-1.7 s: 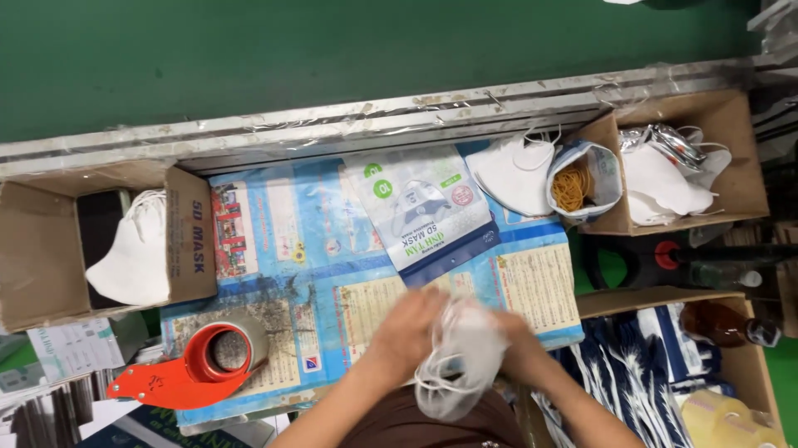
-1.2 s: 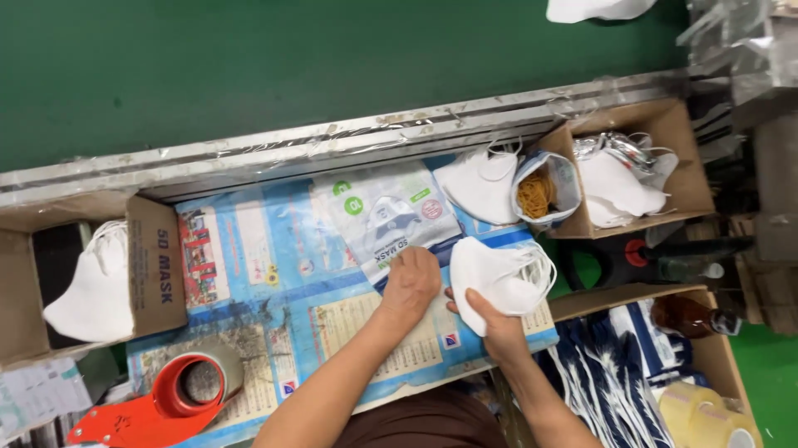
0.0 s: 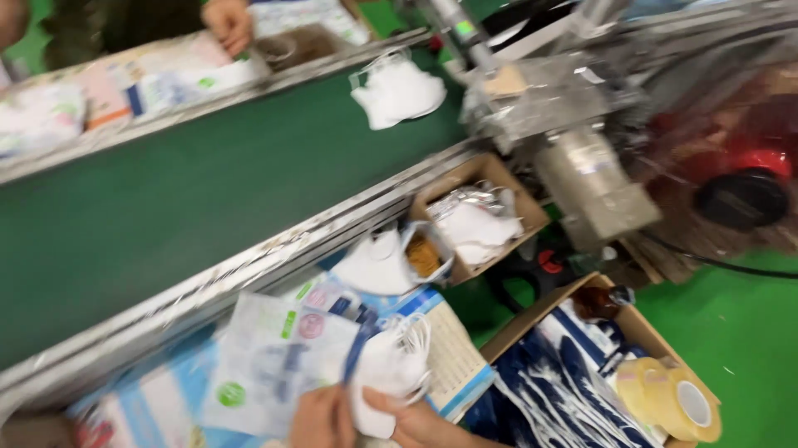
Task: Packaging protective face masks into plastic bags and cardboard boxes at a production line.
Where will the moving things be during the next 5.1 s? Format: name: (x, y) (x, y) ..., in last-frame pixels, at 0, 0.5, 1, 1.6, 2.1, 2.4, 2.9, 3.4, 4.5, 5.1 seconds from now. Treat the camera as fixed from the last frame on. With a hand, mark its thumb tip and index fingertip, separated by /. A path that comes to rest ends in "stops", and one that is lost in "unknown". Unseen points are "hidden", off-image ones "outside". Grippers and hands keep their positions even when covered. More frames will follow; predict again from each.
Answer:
stack of white face masks: (389, 371) (390, 431) hidden hidden hidden hidden hidden hidden hidden hidden
white and navy mask pouch: (284, 367) outside outside outside (296, 444) (185, 382) outside stops
left hand: (339, 393)/(333, 390) outside/(367, 434) outside/(327, 432) outside/(322, 445) (266, 415)/(260, 390) outside outside outside outside outside
right hand: (363, 384)/(350, 369) (376, 446)/(369, 436) (363, 426)/(355, 402) (371, 430)/(366, 418) (382, 350)/(375, 340) (233, 308)/(249, 314) outside outside outside outside

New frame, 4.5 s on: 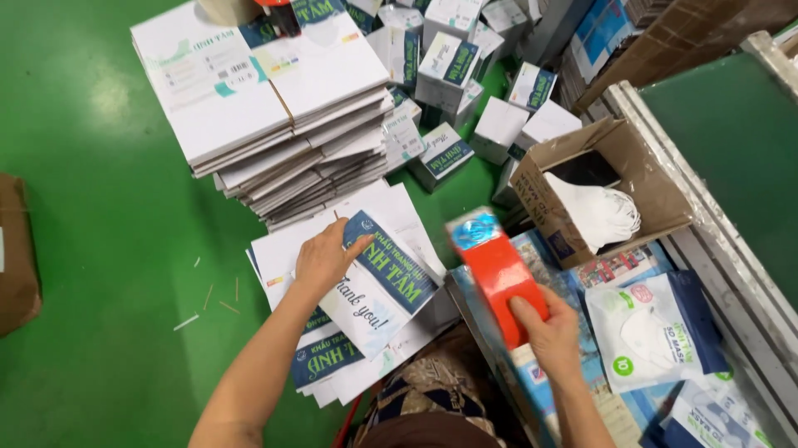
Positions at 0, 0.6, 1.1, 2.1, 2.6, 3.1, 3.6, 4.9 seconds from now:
red tape dispenser: (501, 276) (397, 291) (408, 302) (433, 323) (523, 279) (537, 286) stops
white and navy printed carton: (374, 284) (380, 297) (375, 288) (343, 288) (379, 30) hidden hidden hidden
white and navy printed carton: (322, 352) (322, 352) (322, 352) (322, 352) (322, 352) (331, 337) (338, 297) (390, 273)
left hand: (371, 240)/(345, 224) (346, 242)/(357, 258) (320, 212)/(323, 219) (303, 271)/(296, 287) (387, 178)/(398, 154) (333, 279)/(305, 252) (320, 312)/(309, 293) (330, 235)/(352, 226)
right hand: (508, 301)/(508, 282) (419, 318)/(418, 293) (420, 321)/(431, 289) (412, 361)/(436, 324) (499, 321)/(518, 284) (504, 324)/(527, 286) (453, 306)/(478, 256) (422, 284)/(455, 224)

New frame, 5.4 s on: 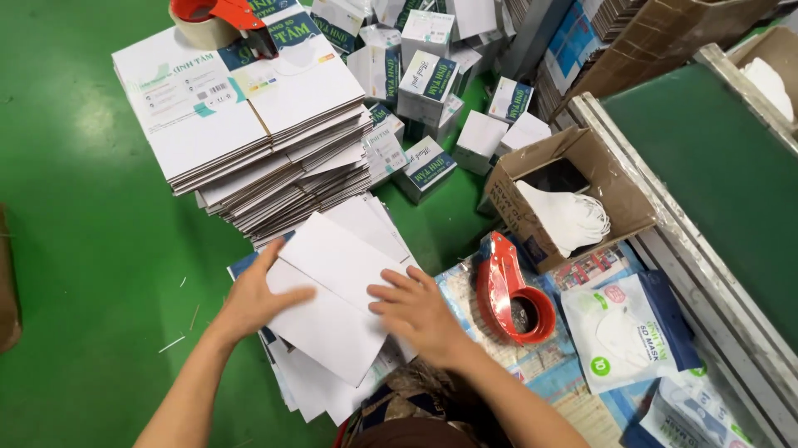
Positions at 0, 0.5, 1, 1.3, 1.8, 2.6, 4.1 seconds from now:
red tape dispenser: (511, 292) (501, 286) (369, 288) (377, 295) (366, 308) (438, 357) (441, 270)
white and navy printed carton: (337, 296) (337, 298) (328, 331) (328, 331) (328, 331) (343, 283) hidden
left hand: (314, 293)/(285, 239) (313, 262)/(292, 236) (297, 259)/(292, 231) (304, 241)/(323, 264) (274, 229)/(279, 236) (317, 257)/(304, 256) (463, 398)/(471, 384)
right hand: (396, 311)/(381, 289) (488, 328)/(512, 306) (400, 326)/(397, 287) (410, 334)/(409, 288) (391, 334)/(396, 287) (435, 393)/(444, 365) (645, 400)/(684, 370)

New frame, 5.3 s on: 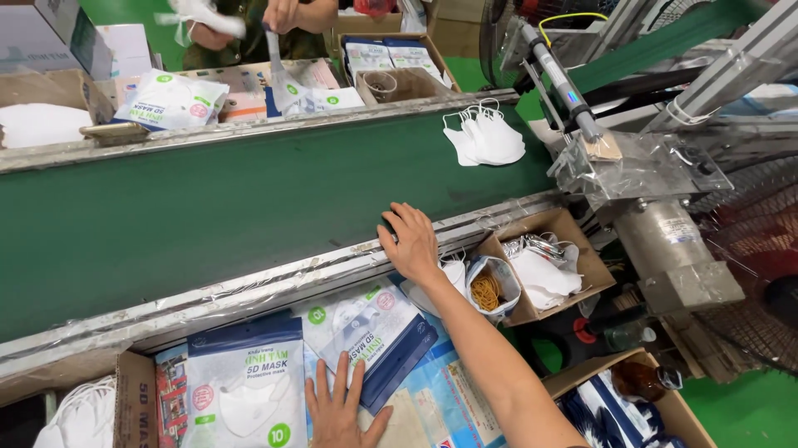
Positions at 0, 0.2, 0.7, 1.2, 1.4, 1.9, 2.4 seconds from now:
stack of white face masks: (486, 139) (486, 139) (486, 139) (418, 150) (420, 147) (349, 396) (456, 447)
left hand: (386, 409)/(358, 364) (384, 408)/(352, 365) (375, 404)/(333, 362) (383, 409)/(349, 369) (387, 406)/(354, 367) (347, 412)/(339, 383) outside/(333, 417)
right hand: (381, 230)/(386, 214) (381, 230)/(386, 215) (380, 232)/(386, 215) (389, 183)/(410, 138) (417, 173)/(412, 149) (394, 405)/(382, 354) outside/(409, 438)

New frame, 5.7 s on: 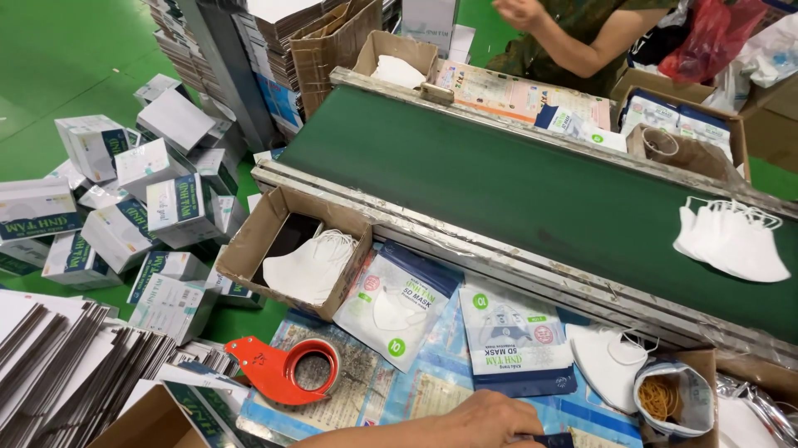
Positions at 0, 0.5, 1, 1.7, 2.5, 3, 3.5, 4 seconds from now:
white and navy mask pouch: (549, 441) (531, 440) (493, 408) (477, 386) (412, 306) (404, 309) stops
stack of white face masks: (729, 240) (729, 240) (729, 240) (729, 240) (685, 219) (532, 366) outside outside
left hand: outside/(531, 439) (527, 446)/(514, 438) (493, 388)/(490, 367) (467, 358)/(459, 354) (401, 309)/(388, 276) (514, 386)/(510, 362) (470, 397)/(506, 408) outside

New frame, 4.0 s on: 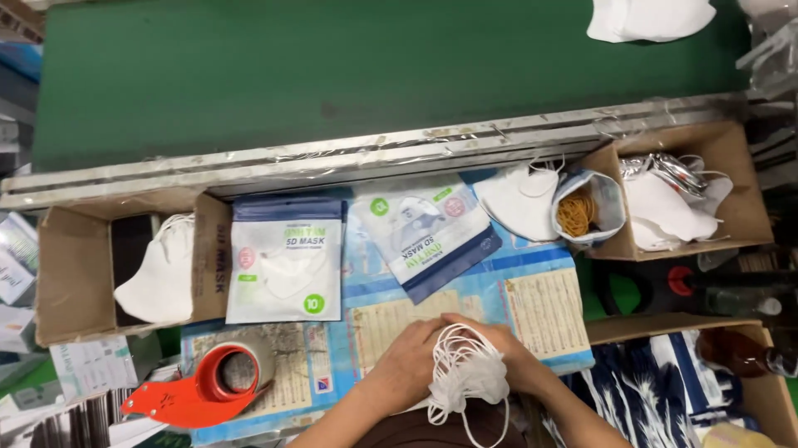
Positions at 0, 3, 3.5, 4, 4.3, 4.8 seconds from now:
white and navy mask pouch: (426, 234) (445, 309) (426, 284) (297, 238) stops
left hand: (448, 365)/(459, 342) (434, 311)/(427, 305) (388, 300)/(379, 274) (311, 236)/(275, 209) (445, 259)/(416, 208) (446, 262)/(415, 208)

